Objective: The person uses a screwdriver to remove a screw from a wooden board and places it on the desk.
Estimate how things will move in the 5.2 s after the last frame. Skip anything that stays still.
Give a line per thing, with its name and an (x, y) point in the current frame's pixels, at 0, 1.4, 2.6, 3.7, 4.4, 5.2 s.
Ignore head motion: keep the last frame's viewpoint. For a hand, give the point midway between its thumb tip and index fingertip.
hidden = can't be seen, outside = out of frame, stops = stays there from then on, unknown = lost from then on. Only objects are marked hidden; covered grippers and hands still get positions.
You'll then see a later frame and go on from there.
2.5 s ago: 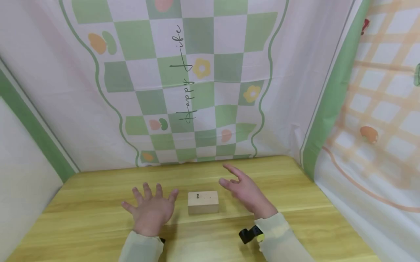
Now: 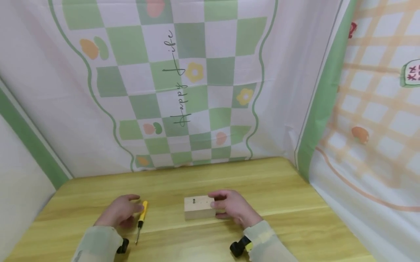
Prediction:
yellow-handled screwdriver: (142, 217) (144, 220) (142, 204) (172, 177) (185, 182) (190, 183)
left hand: (149, 202) (156, 210) (146, 195) (176, 168) (191, 171) (200, 173)

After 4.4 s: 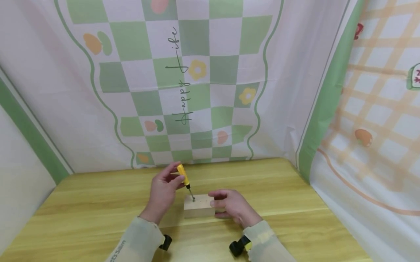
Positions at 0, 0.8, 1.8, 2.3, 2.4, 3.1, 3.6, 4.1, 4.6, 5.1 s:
yellow-handled screwdriver: (186, 180) (191, 182) (194, 183) (194, 182) (194, 182) (196, 182) (196, 180) (195, 183) (195, 183) (194, 173)
left hand: (192, 170) (201, 172) (207, 175) (206, 173) (207, 173) (210, 175) (207, 173) (209, 173) (209, 172) (205, 170)

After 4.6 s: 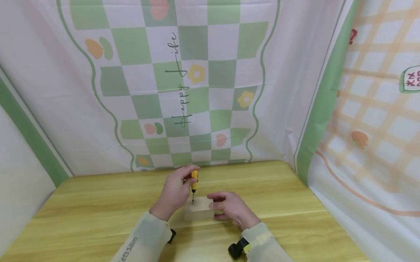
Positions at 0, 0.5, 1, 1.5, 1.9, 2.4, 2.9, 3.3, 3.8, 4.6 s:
yellow-handled screwdriver: (194, 185) (193, 175) (193, 184) (192, 185) (194, 183) (192, 184) (192, 189) (194, 192) (194, 191) (186, 177)
small wooden block: (199, 208) (201, 208) (199, 208) (199, 208) (199, 208) (199, 208) (198, 215) (197, 216) (197, 217) (197, 212)
small dark screw: (193, 202) (193, 202) (193, 202) (193, 202) (193, 202) (193, 202) (192, 210) (191, 212) (191, 212) hidden
left hand: (207, 174) (204, 172) (205, 174) (207, 177) (207, 174) (205, 174) (204, 177) (209, 183) (207, 181) (197, 175)
right hand: (216, 201) (216, 201) (216, 201) (217, 201) (217, 201) (217, 201) (216, 203) (214, 205) (214, 211) (211, 209)

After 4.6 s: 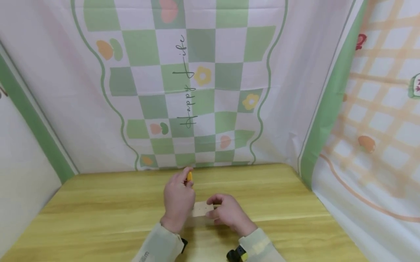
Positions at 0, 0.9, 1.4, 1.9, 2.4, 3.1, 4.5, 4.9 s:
yellow-handled screwdriver: (190, 178) (194, 189) (195, 189) (195, 180) (196, 192) (193, 189) stops
left hand: (202, 176) (206, 180) (209, 179) (208, 178) (210, 183) (206, 180) stops

